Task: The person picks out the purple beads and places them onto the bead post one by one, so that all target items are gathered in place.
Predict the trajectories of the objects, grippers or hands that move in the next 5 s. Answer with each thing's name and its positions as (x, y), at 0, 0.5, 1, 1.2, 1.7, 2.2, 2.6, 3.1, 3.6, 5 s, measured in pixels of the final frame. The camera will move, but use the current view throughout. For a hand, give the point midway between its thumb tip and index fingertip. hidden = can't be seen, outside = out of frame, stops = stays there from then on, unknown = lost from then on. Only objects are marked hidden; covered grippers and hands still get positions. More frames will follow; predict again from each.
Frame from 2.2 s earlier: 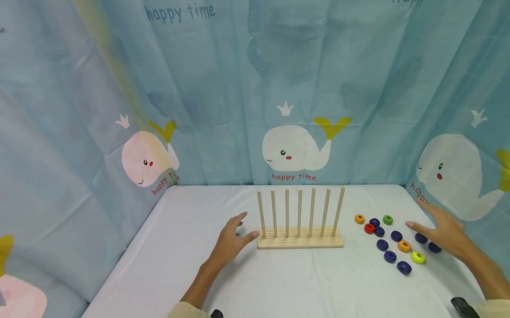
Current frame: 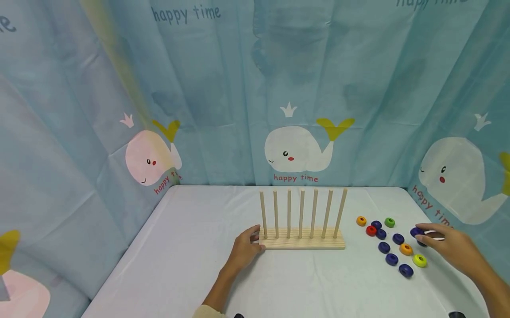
purple bead: (417, 232) (398, 221) (381, 213) (374, 211) (364, 206) (350, 202) (341, 200) (332, 196) (318, 195) (277, 193)
right hand: (416, 235) (396, 224) (379, 215) (373, 214) (363, 209) (348, 204) (339, 203) (330, 200) (316, 199) (274, 195)

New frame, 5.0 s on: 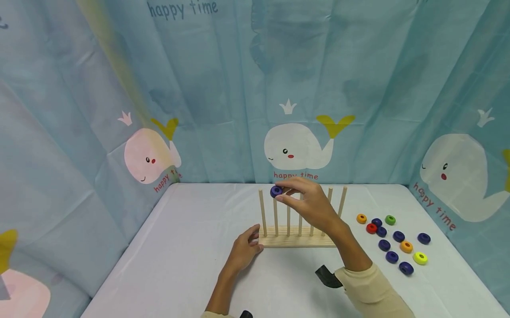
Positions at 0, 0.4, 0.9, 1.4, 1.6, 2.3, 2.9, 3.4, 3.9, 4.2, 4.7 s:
purple bead: (277, 191) (271, 191) (265, 190) (262, 188) (262, 187) (265, 234) stops
right hand: (272, 194) (267, 193) (261, 191) (257, 190) (256, 190) (262, 188) (291, 187) (319, 190) (345, 192) (358, 195) (378, 197)

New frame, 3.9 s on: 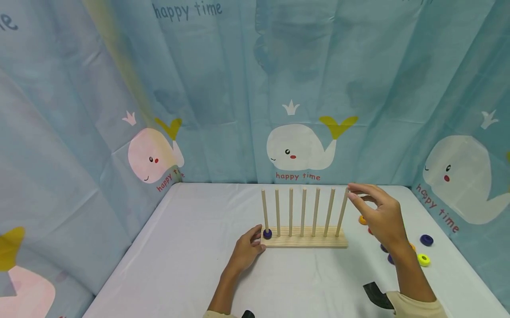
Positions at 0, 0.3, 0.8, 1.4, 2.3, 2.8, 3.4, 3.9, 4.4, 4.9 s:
purple bead: (426, 240) (426, 240) (426, 240) (426, 240) (426, 240) (426, 240) (425, 243) (423, 240) (417, 226) (404, 218)
right hand: (347, 193) (360, 196) (381, 198) (408, 207) (424, 223) (426, 235) (426, 242) (425, 239) (417, 226) (402, 217)

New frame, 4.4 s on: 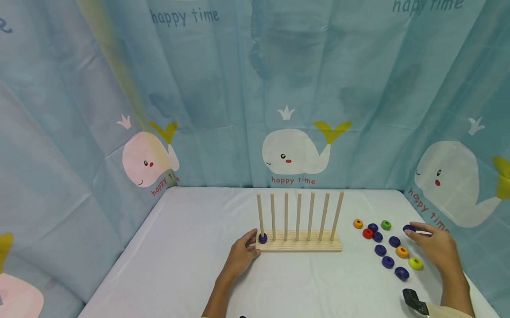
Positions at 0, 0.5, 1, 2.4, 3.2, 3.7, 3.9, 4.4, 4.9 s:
purple bead: (409, 229) (396, 221) (383, 213) (359, 190) (335, 184) (321, 185) (314, 186) (296, 189) (282, 192)
right hand: (410, 228) (395, 220) (382, 213) (357, 192) (333, 187) (319, 188) (312, 188) (293, 191) (277, 194)

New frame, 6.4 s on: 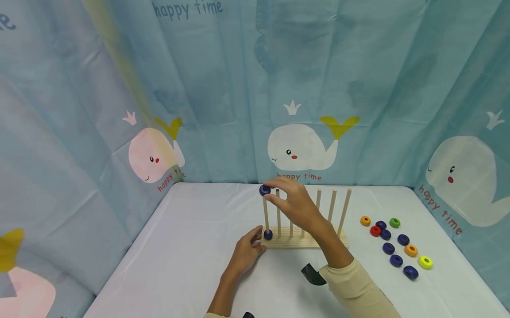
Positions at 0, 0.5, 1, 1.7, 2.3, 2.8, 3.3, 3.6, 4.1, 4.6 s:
purple bead: (265, 190) (264, 189) (267, 231) stops
right hand: (259, 192) (258, 191) (262, 190) (285, 188) (316, 190) (340, 192) (359, 192) (367, 191) (375, 195) (386, 203)

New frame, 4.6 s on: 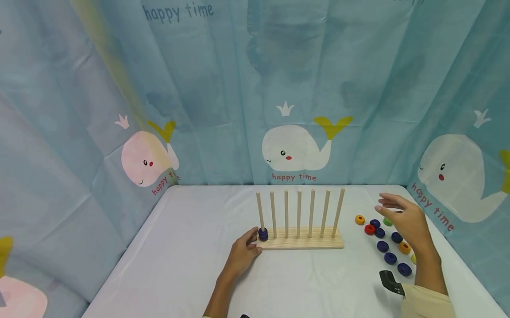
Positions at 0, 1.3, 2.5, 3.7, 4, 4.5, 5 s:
purple bead: (397, 238) (396, 237) (395, 230) (373, 207) (370, 203) (366, 196) (355, 193)
right hand: (378, 201) (395, 231) (394, 229) (372, 206) (369, 202) (365, 197) (354, 193)

